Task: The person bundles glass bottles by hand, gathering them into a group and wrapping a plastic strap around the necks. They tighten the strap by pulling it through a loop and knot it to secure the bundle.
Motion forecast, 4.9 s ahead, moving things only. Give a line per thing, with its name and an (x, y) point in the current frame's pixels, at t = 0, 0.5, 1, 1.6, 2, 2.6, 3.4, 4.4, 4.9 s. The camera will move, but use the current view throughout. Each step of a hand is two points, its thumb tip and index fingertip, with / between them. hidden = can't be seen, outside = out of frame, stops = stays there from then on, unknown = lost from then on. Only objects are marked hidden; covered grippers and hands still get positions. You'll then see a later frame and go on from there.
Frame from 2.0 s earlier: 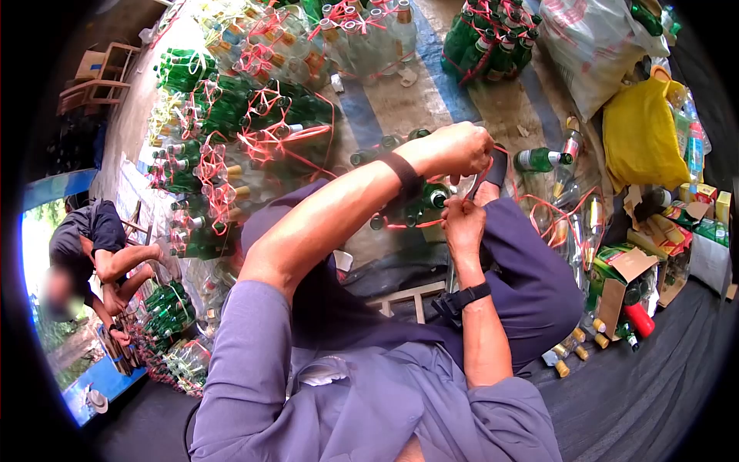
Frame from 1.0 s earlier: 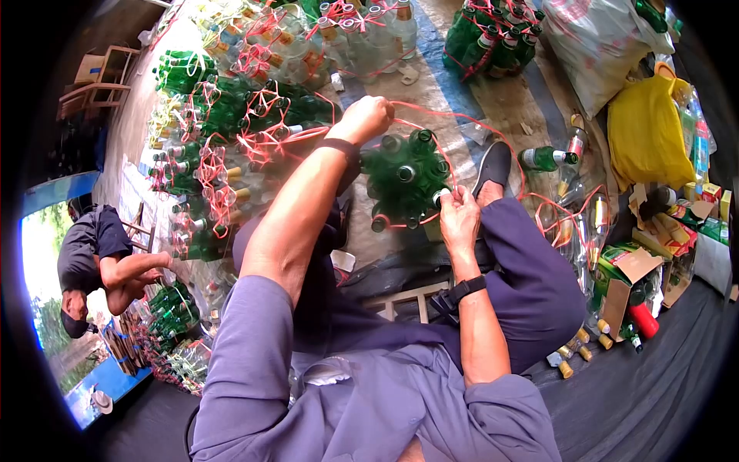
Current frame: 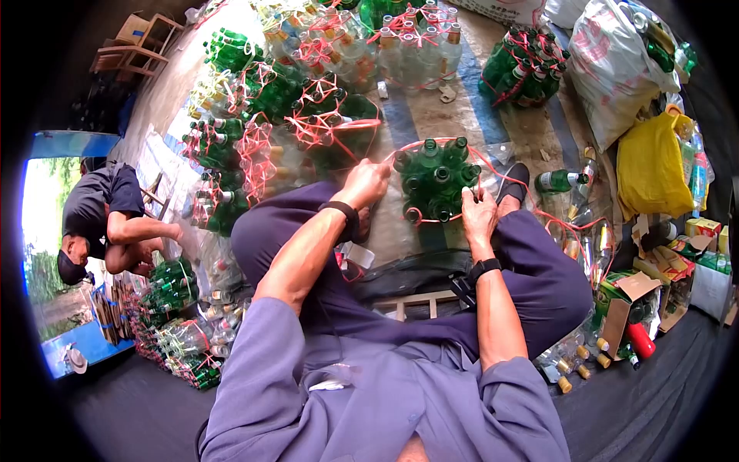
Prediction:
red plastic strap: (430, 142) (408, 149) (400, 199) (411, 227) (410, 227) (413, 222) (445, 220) stops
left hand: (383, 177)/(385, 174) (388, 220)/(384, 212) (410, 269)/(403, 255) (420, 297)/(422, 280) (420, 283)/(420, 266) (354, 350)/(362, 345) (426, 184)/(411, 155) (421, 181)/(420, 158) (421, 181)/(419, 160)
right hand: (465, 188)/(473, 191) (464, 188)/(475, 189) (464, 194)/(474, 194) (421, 235)/(418, 243) (421, 225)/(418, 234) (417, 225)/(422, 235) (416, 226)/(418, 233) (417, 233)/(416, 238) (423, 238)/(425, 240)

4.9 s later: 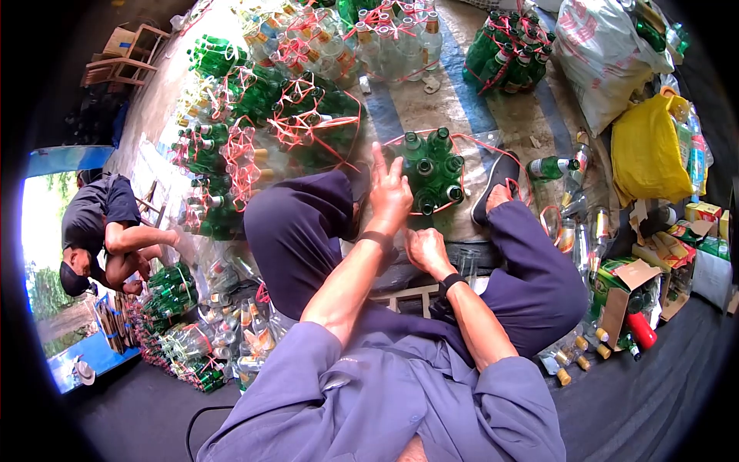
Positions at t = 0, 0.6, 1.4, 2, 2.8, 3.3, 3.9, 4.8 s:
red plastic strap: (430, 213) (413, 221) (404, 219) stops
left hand: (402, 176)/(399, 154) (401, 182)/(391, 147) (396, 199)/(398, 203) (395, 199)/(402, 198) (396, 200)/(403, 197) (394, 197)/(399, 195) (393, 197)/(398, 192) (392, 196)/(399, 202)
right hand: (409, 233)/(411, 235) (412, 222)/(420, 231) (412, 219)/(423, 228) (408, 224)/(421, 233) (425, 212)/(441, 208) (423, 207)/(426, 206) (422, 214)/(422, 213) (426, 188)/(441, 186)

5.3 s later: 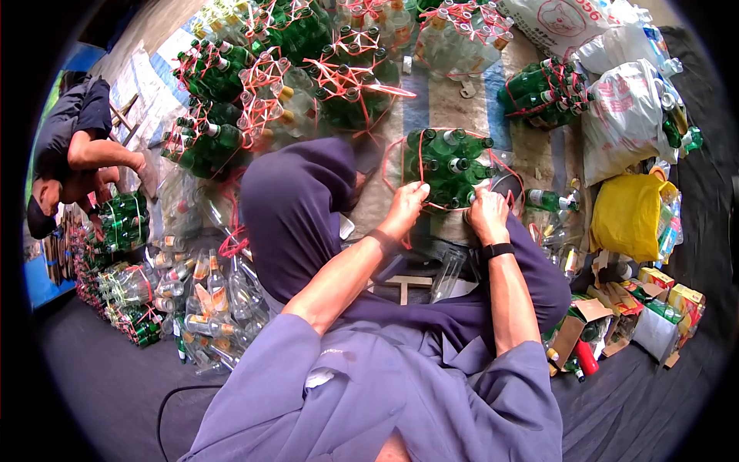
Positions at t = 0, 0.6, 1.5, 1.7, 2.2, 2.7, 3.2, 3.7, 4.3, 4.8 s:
red plastic strap: (435, 206) (434, 204) (431, 203) (429, 205) (428, 204) (430, 204) (430, 201) (418, 169) (415, 169) (411, 169)
right hand: (477, 196)/(478, 198) (479, 197)/(482, 195) (451, 183)/(463, 185) (451, 212)/(455, 214) (444, 210)/(456, 216) (447, 208)/(457, 213) (448, 194)/(465, 200) (425, 158)/(434, 158) (419, 162)/(426, 163) (414, 154)/(424, 168)

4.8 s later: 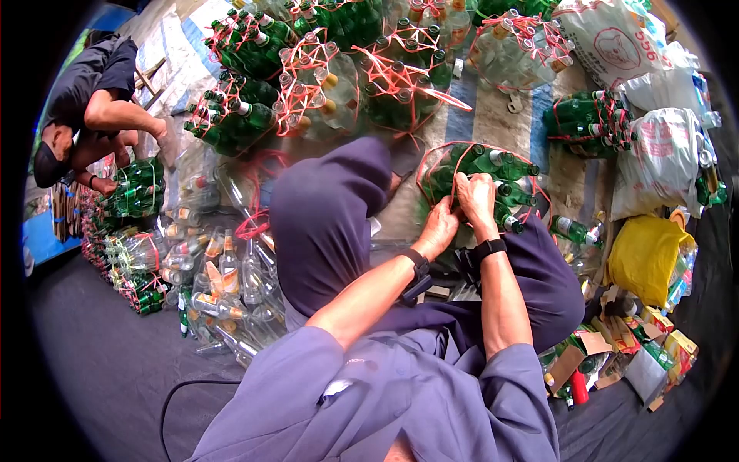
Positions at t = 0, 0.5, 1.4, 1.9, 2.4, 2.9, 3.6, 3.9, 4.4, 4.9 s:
red plastic strap: (454, 185) (447, 170) (466, 223) stops
right hand: (461, 171)/(467, 186) (438, 179)/(455, 185) (499, 184)/(511, 191) (497, 184)/(506, 189) (498, 185)/(507, 190) (497, 186)/(507, 189) (537, 190)/(543, 186) (566, 212)/(569, 206) (619, 273)/(622, 264) (604, 245)/(613, 243)

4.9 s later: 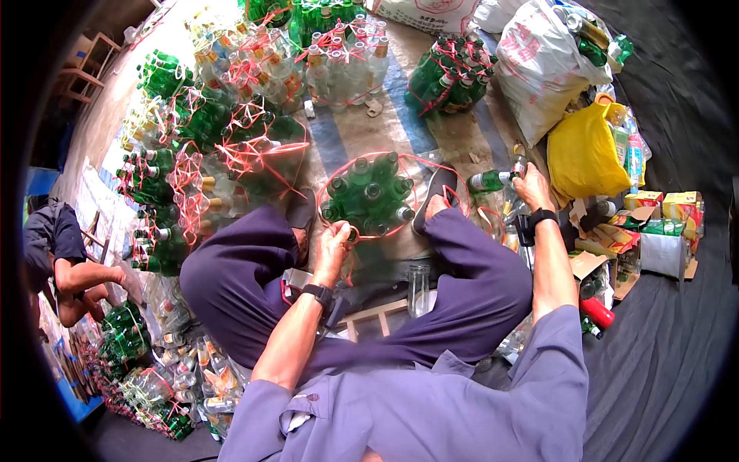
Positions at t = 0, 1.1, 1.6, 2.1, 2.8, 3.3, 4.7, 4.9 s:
red plastic strap: (364, 237) (368, 238) (368, 237) (365, 240) (321, 214) (321, 222) (364, 234) (361, 235)
green bottle with white label: (492, 180) (479, 150) (389, 191) (363, 203) (353, 206) hidden hidden hidden
left hand: (347, 220)/(349, 219) (348, 222)/(351, 222) (349, 222)/(351, 222) (347, 223)/(350, 221) (349, 221)/(351, 220) (346, 221)/(349, 220) (350, 229)/(345, 232) (355, 235)/(347, 235)
right hand: (517, 174)/(527, 166) (518, 147)/(526, 154) (408, 189)/(421, 189) (358, 204)/(377, 202) (355, 217)/(356, 206) (347, 208)/(352, 184) (347, 211)/(351, 180) (345, 208)/(348, 190)

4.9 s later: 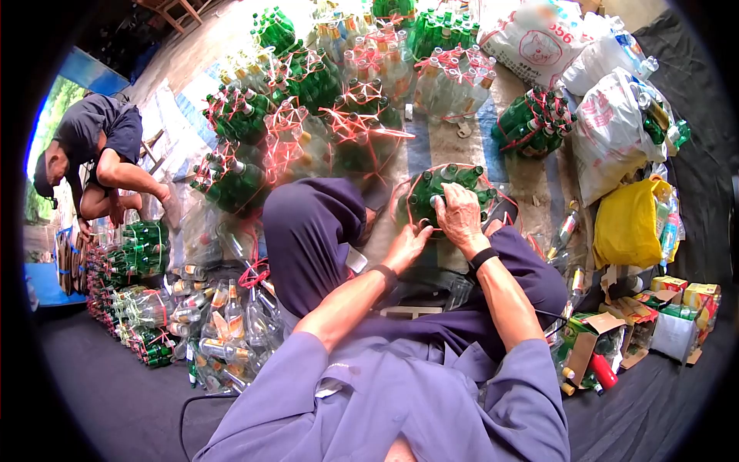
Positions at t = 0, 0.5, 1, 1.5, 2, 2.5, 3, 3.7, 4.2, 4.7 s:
red plastic strap: (433, 230) (418, 229) (420, 232) (444, 228) (445, 230) (444, 228) (437, 228) (437, 230) (440, 230) (449, 226)
left hand: (430, 227)/(418, 227) (440, 263)/(445, 261) (424, 253)/(429, 250) (451, 199)/(439, 172) (452, 202)/(442, 188) (448, 215)/(456, 184) (433, 230)/(453, 199) (436, 232)/(454, 198) (438, 230)/(455, 199) (442, 227)/(452, 198)
right hand: (437, 197)/(444, 183) (420, 238)/(424, 240) (423, 236)/(420, 237) (419, 232)/(419, 236) (423, 239)/(421, 240) (424, 228)/(422, 233) (420, 226)/(422, 221) (435, 239)/(433, 244) (446, 232)/(447, 237) (459, 219)/(466, 223)

